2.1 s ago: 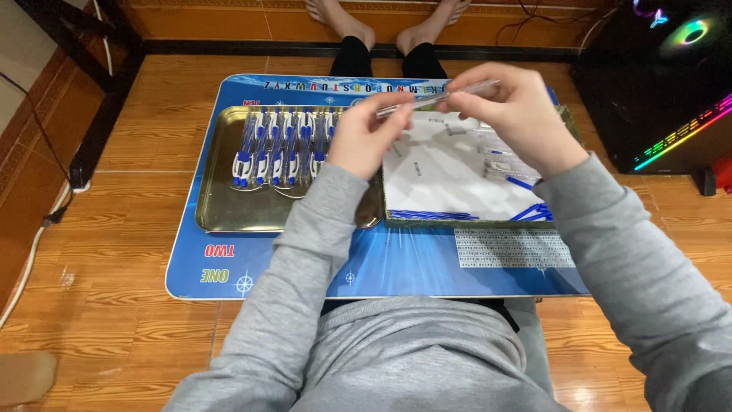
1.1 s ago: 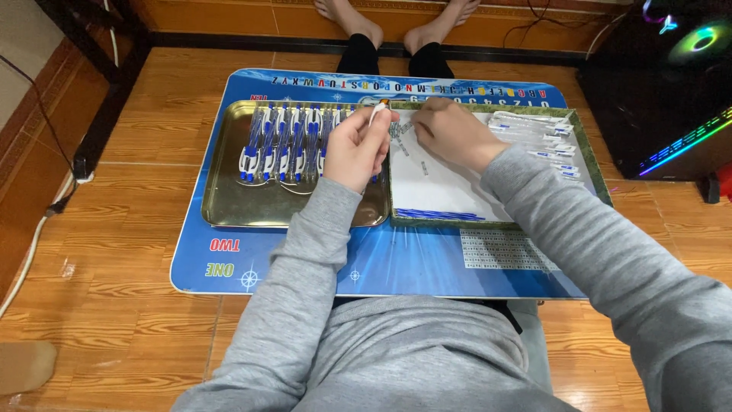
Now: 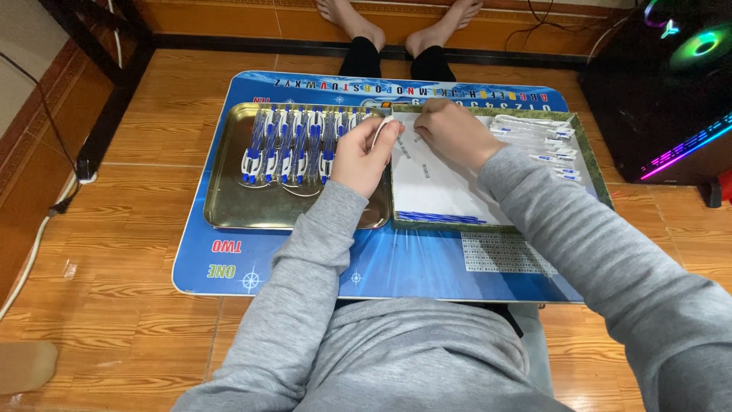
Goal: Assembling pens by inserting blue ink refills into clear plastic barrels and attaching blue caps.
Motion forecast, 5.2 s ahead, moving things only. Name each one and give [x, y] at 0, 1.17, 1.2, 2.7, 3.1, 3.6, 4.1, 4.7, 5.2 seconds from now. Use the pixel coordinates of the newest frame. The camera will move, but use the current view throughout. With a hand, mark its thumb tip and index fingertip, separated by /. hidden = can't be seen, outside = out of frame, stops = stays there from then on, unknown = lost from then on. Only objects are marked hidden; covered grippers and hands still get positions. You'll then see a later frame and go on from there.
clear pen barrel with white clip: [380, 132] [383, 138] [384, 138] [377, 144] [405, 156] [409, 161] [419, 161] [397, 126] [401, 125]
thin blue ink refill: hidden hidden hidden [439, 214] [458, 144] [453, 147] [453, 153] hidden hidden
small metal spring: [417, 134] [397, 117] [395, 118] hidden hidden hidden hidden hidden hidden
left hand: [394, 124]/[400, 127] [394, 129]/[402, 127] [393, 127]/[402, 126] [400, 133]/[405, 123] [426, 154]/[430, 148] [436, 156]/[439, 149] [438, 160]/[442, 151] [418, 124]/[418, 116] [425, 122]/[426, 116]
right hand: [420, 130]/[420, 127] [403, 118]/[397, 111] [402, 117]/[396, 111] [445, 209]/[450, 209] [483, 143]/[475, 143] [483, 134]/[475, 140] [480, 138]/[466, 138] [541, 218]/[555, 210] [557, 216]/[556, 211]

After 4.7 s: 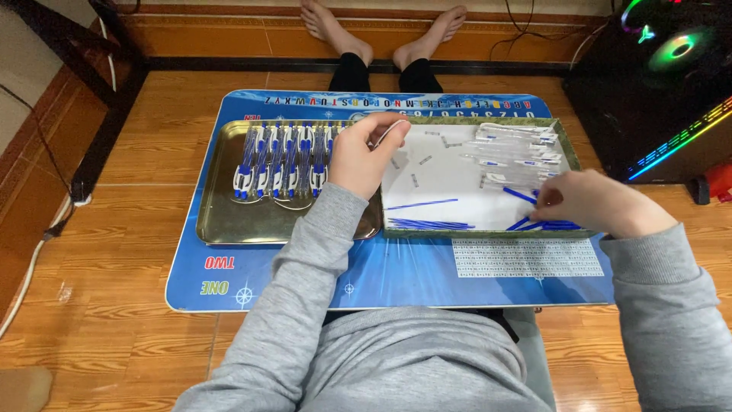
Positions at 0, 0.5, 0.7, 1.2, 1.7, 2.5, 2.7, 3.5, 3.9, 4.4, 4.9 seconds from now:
clear pen barrel with white clip: [385, 133] [391, 131] [398, 136] [441, 156] [443, 157] [436, 145] [392, 123] [255, 134] [245, 133] [236, 131] [251, 134]
blue pen cap: hidden [544, 207] [550, 190] [490, 133] [484, 135] [452, 130] [407, 114] hidden hidden hidden hidden
left hand: [405, 130]/[405, 122] [412, 128]/[413, 122] [421, 135]/[422, 126] [462, 158]/[465, 149] [460, 156]/[465, 153] [445, 146]/[446, 130] [396, 120]/[399, 115] [255, 139]/[254, 132] [249, 143]/[246, 136] [243, 139]/[240, 132] [248, 143]/[253, 145]
right hand: [530, 217]/[545, 208] [546, 214]/[546, 209] [548, 198]/[551, 192] [499, 130]/[502, 113] [494, 139]/[502, 107] [492, 142]/[479, 128] [485, 147]/[470, 137] [476, 154]/[460, 145] [474, 155]/[458, 147] [472, 157]/[455, 152] [481, 156]/[468, 149]

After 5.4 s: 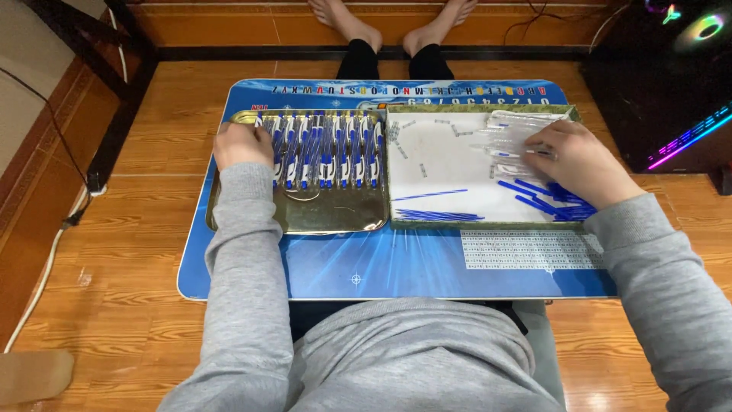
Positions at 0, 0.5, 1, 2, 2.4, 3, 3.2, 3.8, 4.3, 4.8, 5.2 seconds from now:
clear pen barrel with white clip: [256, 133] [257, 132] [254, 137] [248, 150] stops
clear pen barrel with white clip: [520, 152] [520, 152] [535, 151] [469, 129] [394, 118] [390, 125] [390, 126] [399, 130] [395, 132] [391, 130] [385, 130]
left hand: [260, 134]/[257, 140] [254, 126]/[253, 136] [282, 119]/[284, 117] [462, 132]/[463, 107] [406, 120]/[393, 115] [403, 125]/[391, 123] [405, 128]/[392, 126] [408, 133]/[405, 119] [409, 131]/[407, 112] [404, 127]/[405, 108] [401, 123]/[397, 115]
right hand: [530, 160]/[530, 144] [545, 159]/[546, 147] [552, 159]/[553, 149] [473, 137]/[475, 118] [420, 155]/[420, 144] [402, 153]/[405, 146] [404, 146]/[409, 144] [413, 138]/[419, 137] [429, 100]/[421, 95] [423, 111]/[413, 103] [411, 180]/[412, 171]

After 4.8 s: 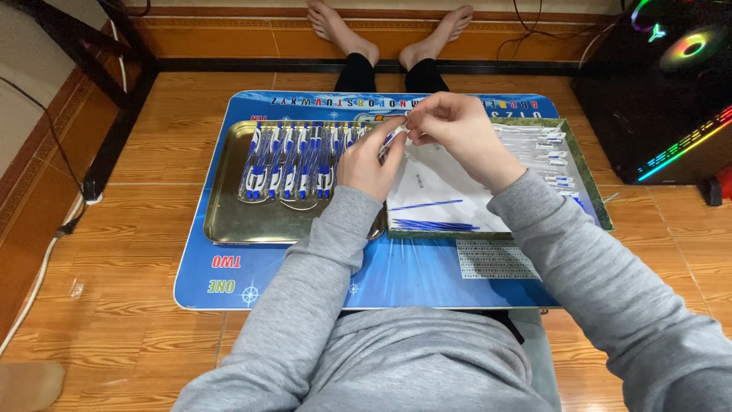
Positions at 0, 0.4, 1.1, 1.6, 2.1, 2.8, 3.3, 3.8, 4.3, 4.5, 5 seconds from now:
clear pen barrel with white clip: [389, 141] [383, 140] [385, 143] [397, 154] [402, 159] [387, 147] [397, 156] stops
thin blue ink refill: [426, 205] [426, 205] [420, 207] [435, 148] [434, 150] hidden hidden hidden hidden hidden hidden
blue pen cap: hidden hidden hidden hidden hidden [530, 216] [456, 139] [442, 135] [437, 139] stops
left hand: [401, 138]/[402, 119] [398, 134]/[394, 126] [401, 140]/[400, 129] [416, 151]/[419, 143] [422, 156]/[424, 143] [407, 142]/[399, 107] [427, 151]/[428, 145] stops
right hand: [419, 123]/[410, 115] [408, 188]/[409, 180] [423, 220]/[427, 215] [457, 149]/[448, 145] [451, 130]/[441, 119] [547, 226]/[547, 218] [468, 139]/[467, 120] [446, 138]/[443, 123] [446, 132]/[455, 122] [444, 134]/[454, 123] [441, 137]/[448, 130]

